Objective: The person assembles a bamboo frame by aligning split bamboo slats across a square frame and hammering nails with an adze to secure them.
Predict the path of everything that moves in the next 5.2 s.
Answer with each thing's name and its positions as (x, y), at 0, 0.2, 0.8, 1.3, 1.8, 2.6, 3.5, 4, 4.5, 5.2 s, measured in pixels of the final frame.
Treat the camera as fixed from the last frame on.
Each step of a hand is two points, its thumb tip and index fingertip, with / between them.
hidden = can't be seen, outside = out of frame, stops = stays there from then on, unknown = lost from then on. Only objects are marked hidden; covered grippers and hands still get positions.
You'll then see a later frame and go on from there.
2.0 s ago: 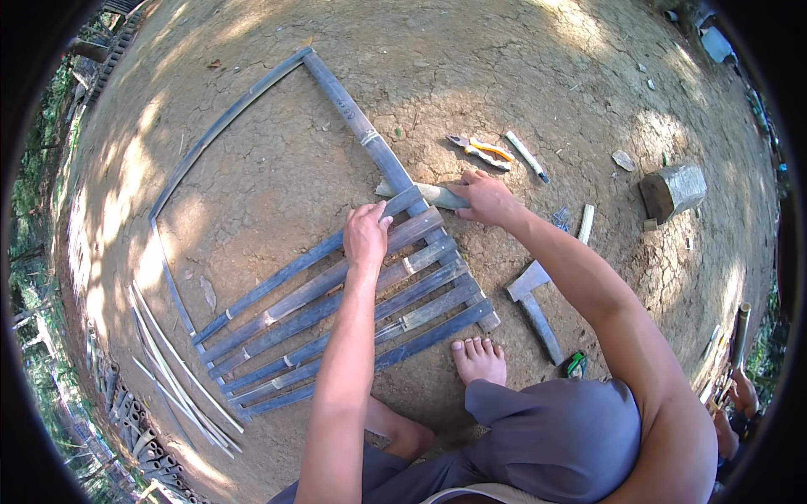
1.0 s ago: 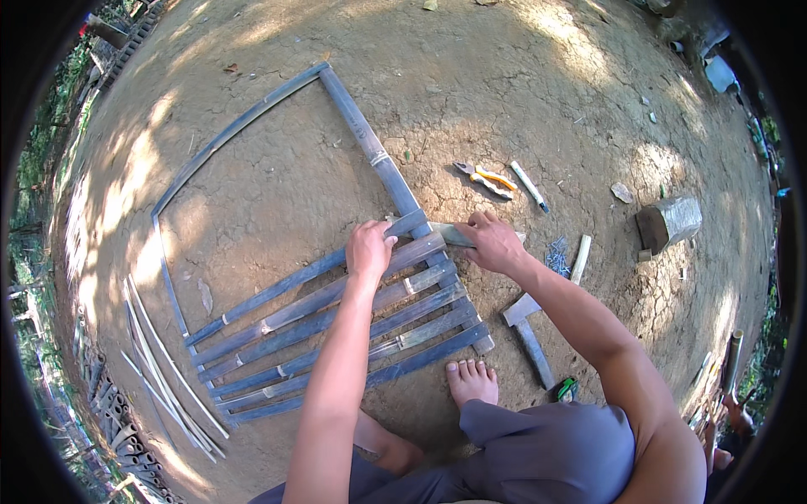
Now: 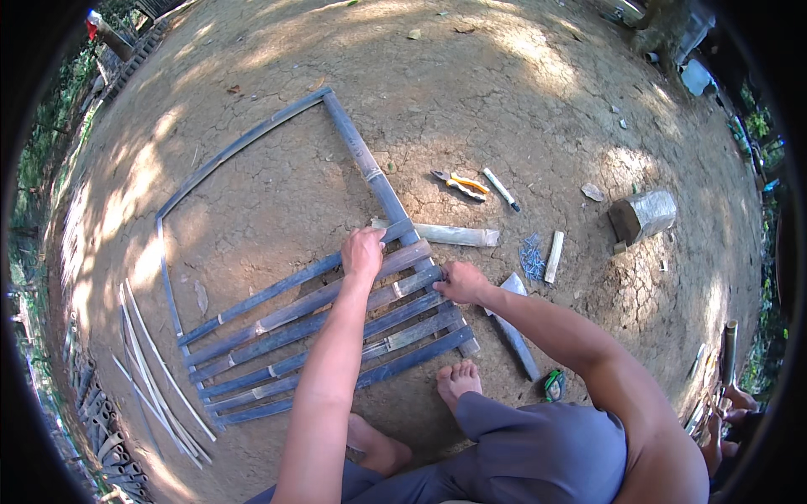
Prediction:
square bamboo frame with slats: (303, 309) (302, 311) (301, 304) (306, 302) (298, 307) (298, 307) (298, 307) (287, 306) (283, 306) (274, 309)
short pale split bamboo piece: (440, 234) (440, 234) (440, 234) (440, 234) (427, 222) stops
left hand: (383, 246)/(384, 232) (384, 249)/(386, 235) (379, 242)/(380, 229) (377, 240)/(378, 227) (385, 239)/(379, 226) (388, 243)/(382, 230) (361, 279)/(344, 265) (342, 282)/(334, 266) (281, 349)/(265, 363) (260, 402)/(261, 398)
right hand: (436, 288)/(447, 281) (439, 295)/(450, 288) (432, 284)/(444, 281) (431, 279)/(444, 276) (440, 243)/(429, 219) (438, 238)/(425, 216) (443, 252)/(443, 240) (431, 259)/(436, 248) (427, 245)/(429, 255) (404, 264)/(403, 276)

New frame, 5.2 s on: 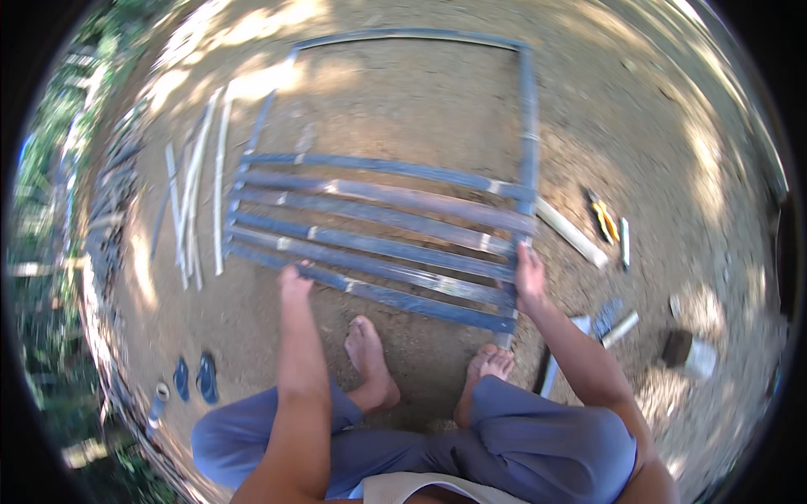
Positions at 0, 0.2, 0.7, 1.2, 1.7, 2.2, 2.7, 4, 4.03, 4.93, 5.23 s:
square bamboo frame with slats: (372, 193) (387, 198) (390, 199) (391, 222) (383, 233) (381, 242) (375, 234) stops
long dark bamboo slat: (378, 166) (378, 166) (378, 166) (378, 166) (378, 166) (378, 166) (402, 204) (393, 206) (390, 208) (400, 203) (388, 209)
short pale split bamboo piece: (559, 224) (559, 224) (562, 223) (556, 240) (544, 260) (533, 284) (538, 275) (529, 270) stops
left hand: (294, 261)/(297, 259) (295, 261)/(296, 263) (514, 222)/(501, 210) (514, 251)/(500, 240) (508, 278)/(495, 267) (504, 292)/(493, 279) (500, 258)/(502, 237) (483, 258)/(496, 241) (483, 258)/(496, 241) (457, 243)/(467, 225) (446, 244)/(454, 224)
right hand: (524, 242)/(513, 249) (521, 254)/(521, 262) (576, 252)/(577, 232) (555, 281)/(563, 257) (542, 295)/(552, 267) (525, 304)/(533, 274) (536, 302)/(538, 276) (531, 267)/(538, 263) (531, 267)/(538, 263) (542, 269)/(546, 265) (532, 267)/(534, 265)

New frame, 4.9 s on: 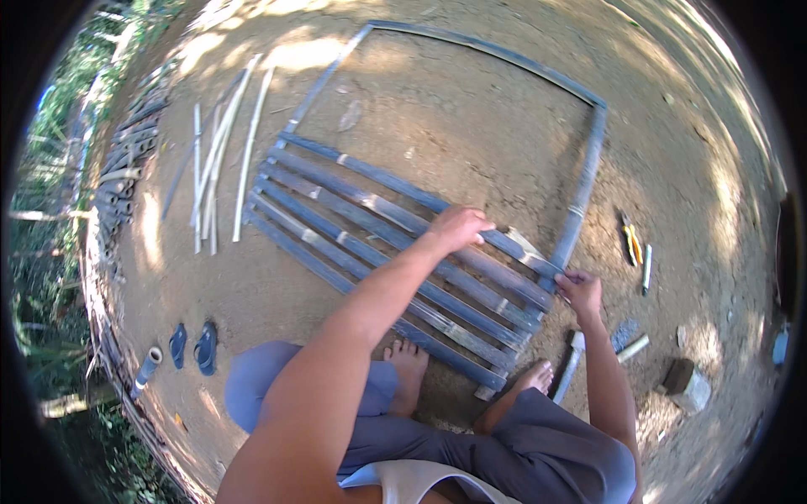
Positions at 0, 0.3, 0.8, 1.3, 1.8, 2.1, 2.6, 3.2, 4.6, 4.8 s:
square bamboo frame with slats: (403, 218) (403, 218) (403, 218) (403, 218) (403, 218) (403, 218) (420, 231) (405, 233) (411, 169) (413, 165)
long dark bamboo slat: (424, 198) (412, 203) (414, 206) (411, 205) (417, 203) (415, 202) (415, 202) (415, 202) (292, 233) (275, 286)
left hand: (480, 244)/(492, 227) (471, 243)/(480, 225) (466, 245)/(477, 225) (468, 246)/(475, 220) (383, 199)/(385, 181) (257, 239)/(254, 237) (270, 235)/(272, 239) (277, 247)/(289, 246) (291, 241)/(261, 244) (259, 288)/(250, 296)
right hand: (558, 277)/(562, 275) (550, 275)/(552, 273) (546, 276)/(548, 275) (546, 276)/(550, 271) (571, 295)/(572, 289) (587, 340)/(586, 333) (533, 369)/(539, 371) (566, 216)/(577, 227) (600, 107)/(606, 120) (609, 95)/(616, 106)

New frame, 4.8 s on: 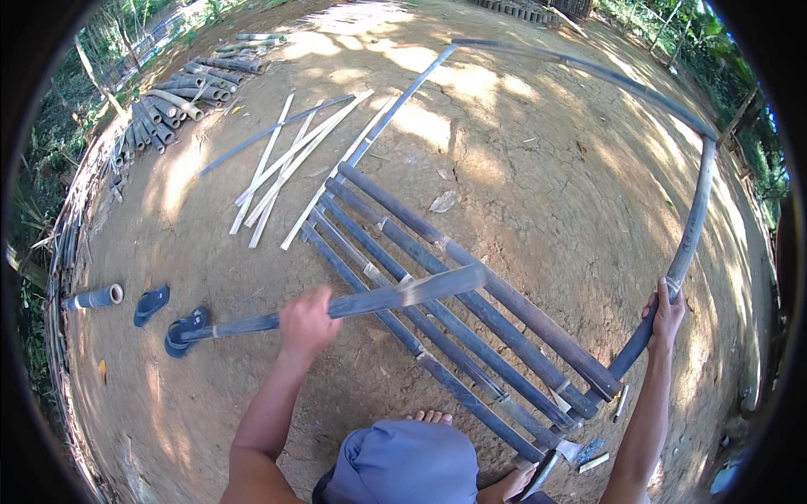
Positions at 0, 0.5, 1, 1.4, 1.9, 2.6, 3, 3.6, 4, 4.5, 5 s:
square bamboo frame with slats: (469, 263) (476, 220) (472, 239) (519, 250) (519, 244) (459, 226) (486, 236) (504, 245) (506, 241) (498, 247) (488, 239)
long dark bamboo slat: (325, 309) (292, 350) (321, 342) stops
left hand: (338, 307)/(324, 309) (341, 343)/(318, 315) (231, 75)/(251, 89) (235, 58)/(248, 69) (270, 60)/(268, 70) (272, 58)/(281, 79) (280, 65)/(289, 88) (279, 72)/(285, 95) (255, 71)/(264, 89) (238, 84)/(247, 91) (319, 43)/(316, 56)
right hand: (663, 278)/(662, 285) (711, 207)/(712, 217) (681, 223)/(682, 236) (718, 201)/(718, 217) (725, 213)/(725, 229) (722, 214)/(721, 232) (718, 217)/(717, 229) (718, 217)/(719, 233) (678, 262)/(668, 259) (625, 302)/(622, 298) (649, 317)/(641, 315)

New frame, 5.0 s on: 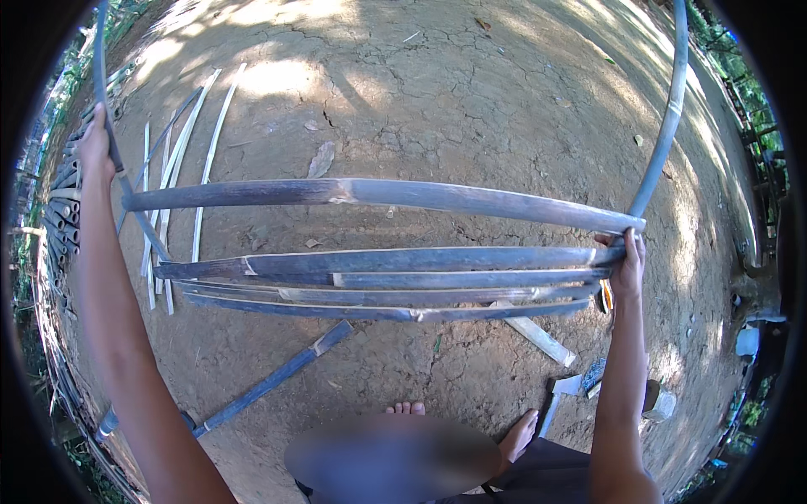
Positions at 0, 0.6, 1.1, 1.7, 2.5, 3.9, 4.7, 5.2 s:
square bamboo frame with slats: (385, 193) (418, 261) (446, 245) (429, 238) (415, 220) (413, 218) (408, 218) (417, 218)
left hand: (102, 105)/(112, 114) (275, 105)/(266, 108) (320, 145)/(316, 131) (381, 340)/(388, 339) (374, 325)/(373, 321) (391, 252)/(383, 227) (388, 256)/(383, 231) (397, 254)/(393, 229)
right hand: (630, 229)/(619, 226) (587, 333)/(579, 339) (571, 316)/(561, 323) (560, 321)/(553, 327) (526, 327)/(524, 304) (508, 291)/(505, 265) (505, 284)/(500, 257) (508, 286)/(499, 259)

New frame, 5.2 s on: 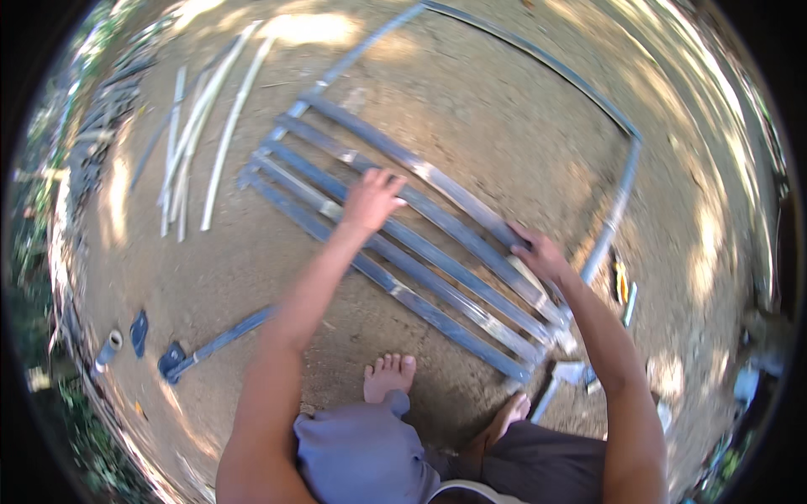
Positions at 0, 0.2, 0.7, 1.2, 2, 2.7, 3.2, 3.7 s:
square bamboo frame with slats: (429, 174) (443, 198) (443, 198) (439, 196) (430, 192) (467, 170) (462, 151) (423, 129)
short pale split bamboo piece: (543, 302) (543, 302) (542, 301) (584, 284) (588, 281) (588, 281) (588, 281) (575, 242)
left hand: (402, 203)/(401, 177) (351, 222)/(343, 196) (405, 316)/(403, 318) (400, 306)/(400, 314) (398, 308)/(390, 298) (400, 245)/(396, 242) (402, 236)/(387, 231) (336, 147)/(331, 144)
right hand: (513, 251)/(507, 222) (560, 231)/(559, 206) (546, 341)/(559, 317) (575, 315)/(588, 298) (588, 226)/(584, 236) (580, 274)/(586, 262) (602, 222)/(593, 231) (557, 245)/(557, 241)

